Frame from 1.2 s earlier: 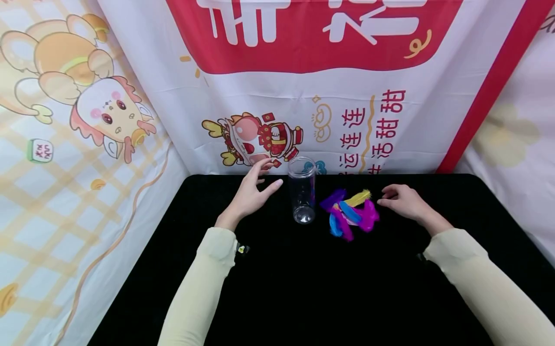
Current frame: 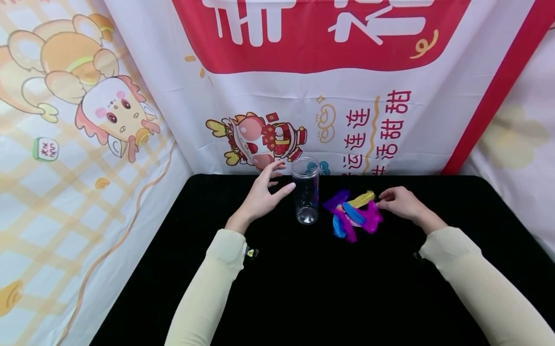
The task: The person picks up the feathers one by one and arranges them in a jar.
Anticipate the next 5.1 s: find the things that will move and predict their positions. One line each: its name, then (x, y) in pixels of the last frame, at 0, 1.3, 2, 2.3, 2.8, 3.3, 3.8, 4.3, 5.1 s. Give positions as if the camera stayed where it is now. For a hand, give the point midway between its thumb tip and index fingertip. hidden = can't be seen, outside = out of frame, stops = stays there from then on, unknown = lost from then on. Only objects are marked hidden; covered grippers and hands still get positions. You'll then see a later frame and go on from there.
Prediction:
left hand: (284, 172) (296, 173) (301, 174) (303, 173) stops
right hand: (372, 202) (367, 206) (367, 204) (368, 202) (369, 201) (369, 200) (367, 199) (367, 197) (366, 192)

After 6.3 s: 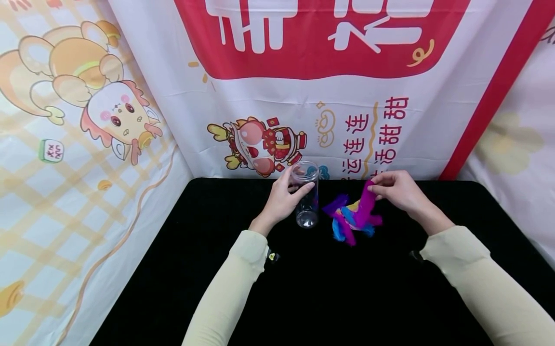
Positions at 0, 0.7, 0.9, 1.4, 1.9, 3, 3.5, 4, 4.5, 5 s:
broad magenta feather: (365, 205) (362, 199) (362, 198) (359, 193) (358, 185) (350, 173) (349, 170) (347, 164) (344, 157) (339, 151)
right hand: (363, 186) (360, 183) (360, 181) (359, 176) (358, 169) (352, 156) (351, 151) (350, 146) (349, 140) (343, 134)

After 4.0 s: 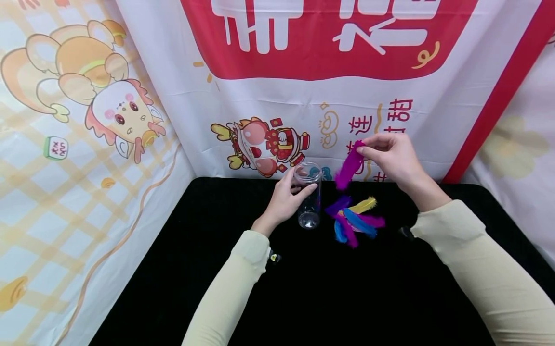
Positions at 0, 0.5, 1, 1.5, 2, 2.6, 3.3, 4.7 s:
broad magenta feather: (350, 165) (348, 159) (343, 153) (332, 146) (325, 153) (320, 158) (314, 167) (309, 211)
right hand: (354, 147) (353, 141) (347, 135) (338, 129) (329, 137) (323, 144) (316, 153) (306, 165)

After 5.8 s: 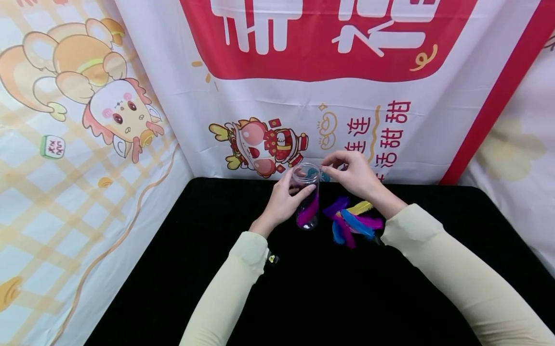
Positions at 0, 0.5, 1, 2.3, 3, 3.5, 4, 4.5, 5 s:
right hand: (317, 166) (324, 171) (328, 178) (334, 207) (332, 214) (331, 217) (331, 218) (331, 215) (330, 211)

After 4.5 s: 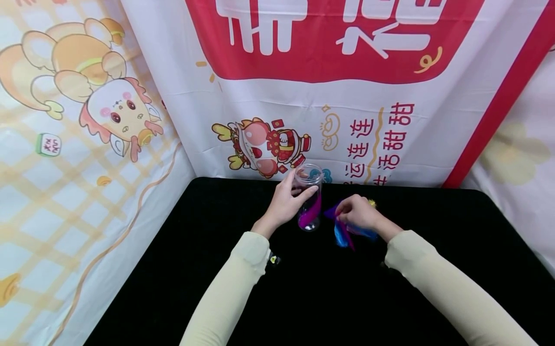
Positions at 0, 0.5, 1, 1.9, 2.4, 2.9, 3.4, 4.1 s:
slender magenta feather: (346, 235) (344, 231) (341, 224) (339, 212) (338, 206) (338, 203) (337, 197) (338, 194)
right hand: (333, 216) (333, 213) (332, 206) (335, 194) (336, 189) (338, 186) (339, 180) (339, 175)

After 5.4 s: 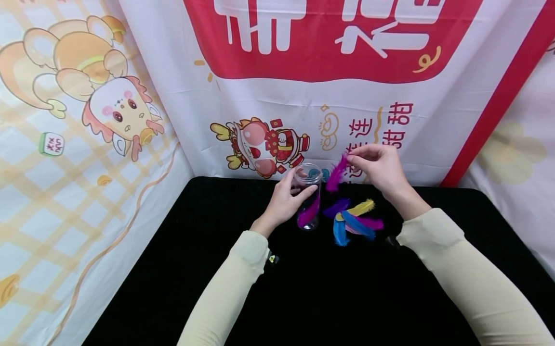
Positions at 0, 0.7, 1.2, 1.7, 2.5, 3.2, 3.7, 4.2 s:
slender magenta feather: (337, 173) (337, 165) (336, 159) (332, 155) (326, 160) (325, 159) (320, 164) (315, 174)
right hand: (343, 156) (345, 146) (345, 141) (341, 136) (336, 143) (333, 142) (327, 147) (317, 160)

